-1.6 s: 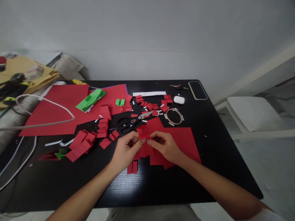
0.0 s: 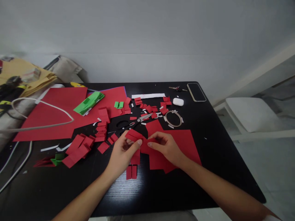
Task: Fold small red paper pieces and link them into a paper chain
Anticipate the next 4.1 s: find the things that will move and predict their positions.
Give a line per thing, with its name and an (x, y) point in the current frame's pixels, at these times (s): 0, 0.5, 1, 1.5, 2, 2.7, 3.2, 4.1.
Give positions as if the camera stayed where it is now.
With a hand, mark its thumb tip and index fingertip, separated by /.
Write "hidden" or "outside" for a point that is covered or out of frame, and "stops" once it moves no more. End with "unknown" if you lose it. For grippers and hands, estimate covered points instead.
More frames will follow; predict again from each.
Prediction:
folded red paper strip: (142, 143) (144, 156) (144, 152) (145, 150) (145, 150) (144, 150) (146, 148) (143, 139)
left hand: (142, 139)/(138, 138) (142, 151)/(144, 149) (144, 147)/(144, 147) (141, 146)/(143, 145) (139, 150)/(145, 150) (142, 148)/(144, 149) (141, 145)/(141, 149) (148, 148)/(143, 153)
right hand: (147, 144)/(148, 143) (147, 154)/(146, 151) (147, 148)/(146, 145) (152, 143)/(148, 142) (145, 151)/(145, 146) (146, 146)/(146, 146) (150, 140)/(150, 142) (147, 145)/(151, 135)

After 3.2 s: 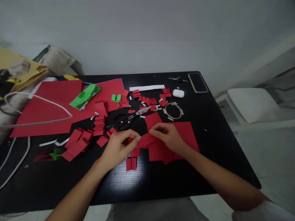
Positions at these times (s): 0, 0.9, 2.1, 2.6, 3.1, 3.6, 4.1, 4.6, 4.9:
folded red paper strip: (145, 141) (142, 132) (143, 141) (143, 144) (141, 141) (145, 139) (146, 142) (146, 145) (145, 141)
left hand: (140, 138)/(140, 141) (147, 141)/(142, 145) (139, 136)/(142, 137) (141, 139)/(143, 137) (136, 130)/(133, 137) (145, 137)/(141, 138) (143, 136)/(141, 135) (139, 137)/(143, 138) (136, 138)/(143, 144)
right hand: (148, 132)/(149, 135) (146, 137)/(150, 128) (149, 136)/(147, 135) (146, 142)/(147, 143) (146, 139)/(148, 141) (145, 137)/(147, 135) (146, 137)/(149, 134) (151, 135)/(147, 135) (147, 138)/(149, 134)

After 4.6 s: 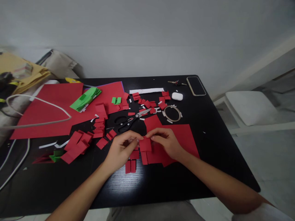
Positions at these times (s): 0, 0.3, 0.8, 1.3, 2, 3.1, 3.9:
right hand: (150, 137)/(147, 137) (146, 140)/(148, 136) (146, 141)/(146, 137) (145, 139)/(145, 139) (146, 139)/(145, 139) (146, 142)/(145, 142) (144, 145)/(144, 143)

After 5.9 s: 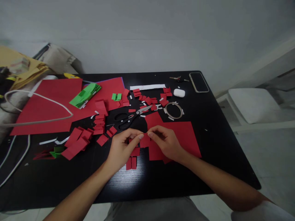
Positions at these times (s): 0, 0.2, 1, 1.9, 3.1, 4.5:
folded red paper strip: (145, 141) (145, 141) (147, 139) (140, 134) (144, 138) (141, 130)
left hand: (142, 135)/(143, 135) (143, 135)/(143, 136) (140, 135)/(143, 128) (135, 128)/(135, 132) (139, 133)/(139, 128) (143, 134)/(141, 135)
right hand: (148, 133)/(147, 136) (148, 133)/(148, 137) (149, 129)/(147, 129) (145, 144)/(146, 127) (145, 143)/(148, 135) (144, 142)/(148, 132)

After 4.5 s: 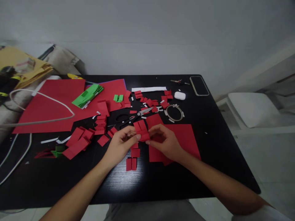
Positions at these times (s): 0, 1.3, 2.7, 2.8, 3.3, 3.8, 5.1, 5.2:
folded red paper strip: (142, 131) (144, 134) (146, 142) (146, 142) (146, 135) (145, 132) (149, 150) (149, 147)
left hand: (144, 135)/(142, 136) (137, 138)/(143, 137) (141, 138)/(144, 137) (139, 138)/(144, 137) (143, 141)/(145, 139) (142, 138)/(140, 137) (140, 152)/(148, 154) (141, 147)/(148, 149)
right hand: (145, 143)/(149, 133) (149, 144)/(147, 129) (149, 139)/(148, 137) (150, 139)/(148, 138) (148, 140)/(147, 137) (147, 140)/(151, 137) (153, 133)/(150, 131) (152, 133)/(150, 131)

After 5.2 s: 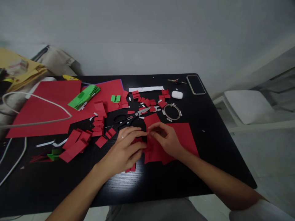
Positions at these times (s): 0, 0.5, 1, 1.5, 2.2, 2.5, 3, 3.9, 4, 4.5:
folded red paper strip: (147, 147) (143, 146) (144, 142) (144, 142) (145, 147) stops
left hand: (140, 148)/(147, 149) (139, 141)/(140, 144) (141, 144)/(141, 132) (139, 140)/(140, 134) (141, 142)/(141, 134) (141, 139)/(143, 138) (139, 139)/(141, 139) (141, 138)/(142, 138) stops
right hand: (151, 133)/(149, 131) (146, 143)/(145, 130) (146, 140)/(147, 135) (146, 138)/(147, 134) (144, 140)/(148, 136) (144, 142)/(148, 137) (145, 137)/(144, 137) (145, 139)/(144, 137) (144, 139)/(144, 137) (144, 140)/(145, 135)

